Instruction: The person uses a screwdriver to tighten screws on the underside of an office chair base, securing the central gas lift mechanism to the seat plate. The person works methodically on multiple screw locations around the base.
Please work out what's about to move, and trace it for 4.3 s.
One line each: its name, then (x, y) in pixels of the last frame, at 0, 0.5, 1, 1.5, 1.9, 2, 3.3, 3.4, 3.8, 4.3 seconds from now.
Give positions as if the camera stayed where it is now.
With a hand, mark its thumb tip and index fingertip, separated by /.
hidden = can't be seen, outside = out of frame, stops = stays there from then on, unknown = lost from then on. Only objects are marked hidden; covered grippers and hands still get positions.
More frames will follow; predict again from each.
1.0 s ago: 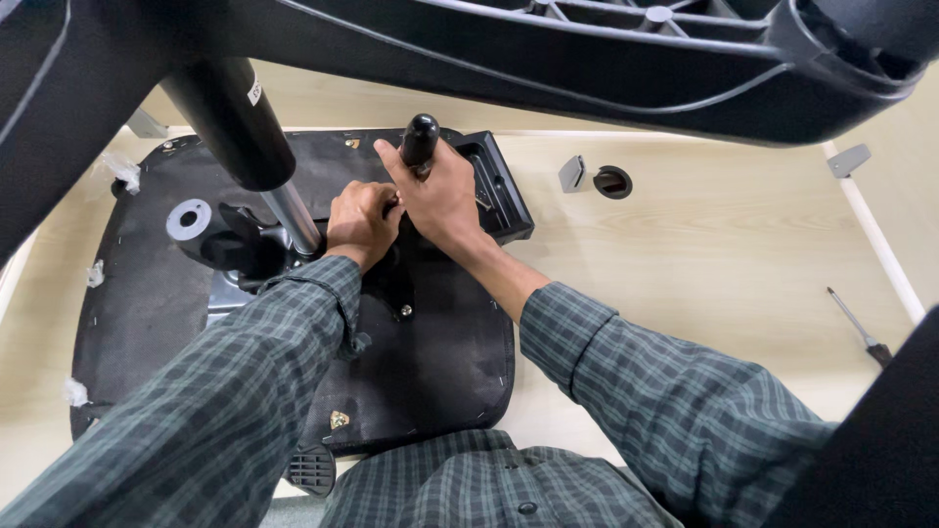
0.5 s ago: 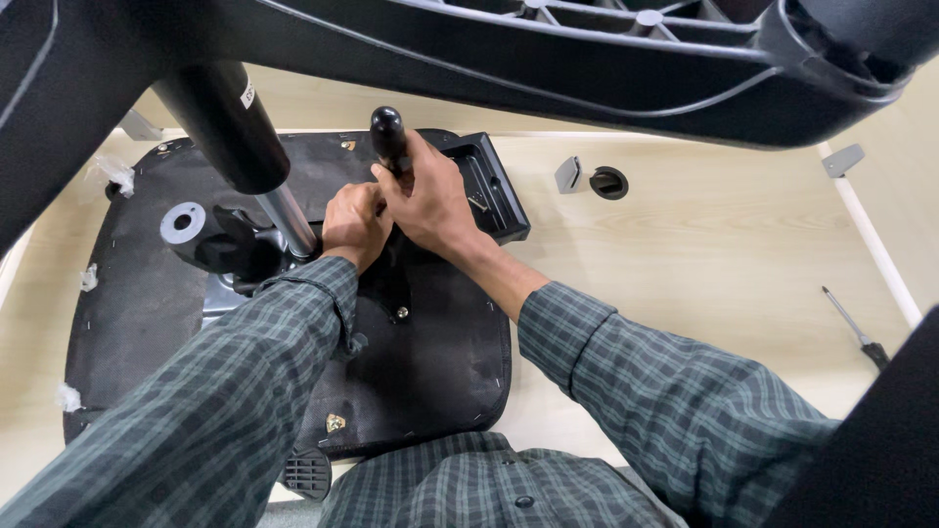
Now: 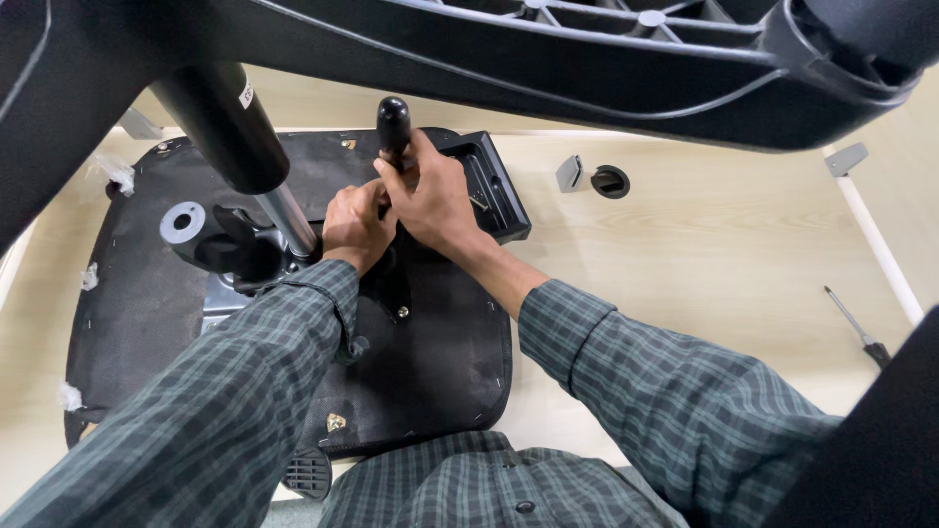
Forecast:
screwdriver with thick black handle: (393, 147) (406, 144) (405, 146) (401, 141) (397, 140) (392, 139) (414, 142) (417, 144) (413, 142) (406, 145)
right hand: (378, 165)/(390, 152) (384, 151)/(413, 140) (376, 157)/(397, 125) (380, 146)/(392, 133) (388, 144)/(401, 122) (383, 157)/(400, 134) (385, 154)/(420, 155) (384, 149)/(408, 127) (386, 149)/(408, 134) (376, 146)/(395, 127)

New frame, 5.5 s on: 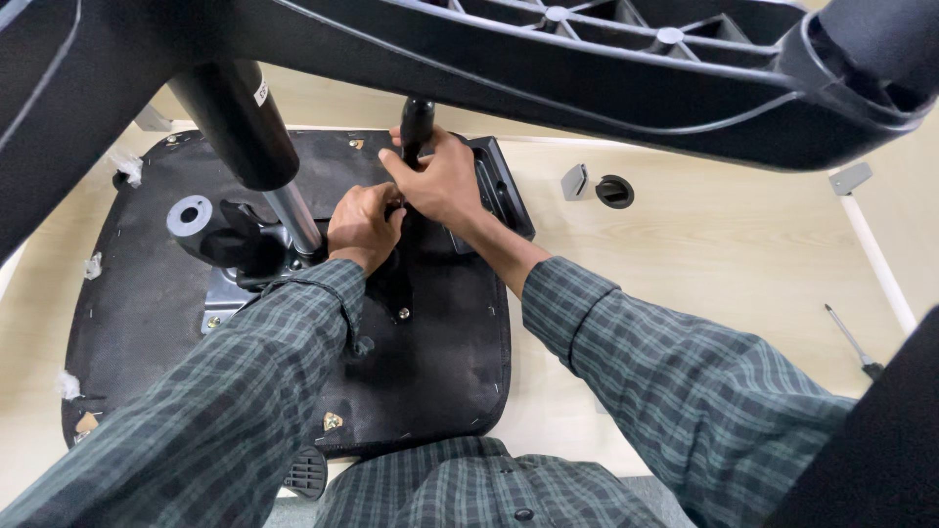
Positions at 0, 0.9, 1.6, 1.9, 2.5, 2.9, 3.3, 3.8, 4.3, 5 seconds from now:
screwdriver with thick black handle: (412, 147) (393, 140) (402, 142) (394, 145) (392, 143) (394, 139) (423, 149) (416, 202) (420, 215) (421, 218)
right hand: (386, 154)/(400, 135) (385, 162)/(397, 150) (392, 149)/(400, 108) (381, 162)/(398, 126) (376, 153)/(396, 127) (387, 153)/(403, 117) (398, 148)/(416, 156) (388, 190)/(408, 197) (387, 186)/(413, 205) (389, 187)/(410, 208)

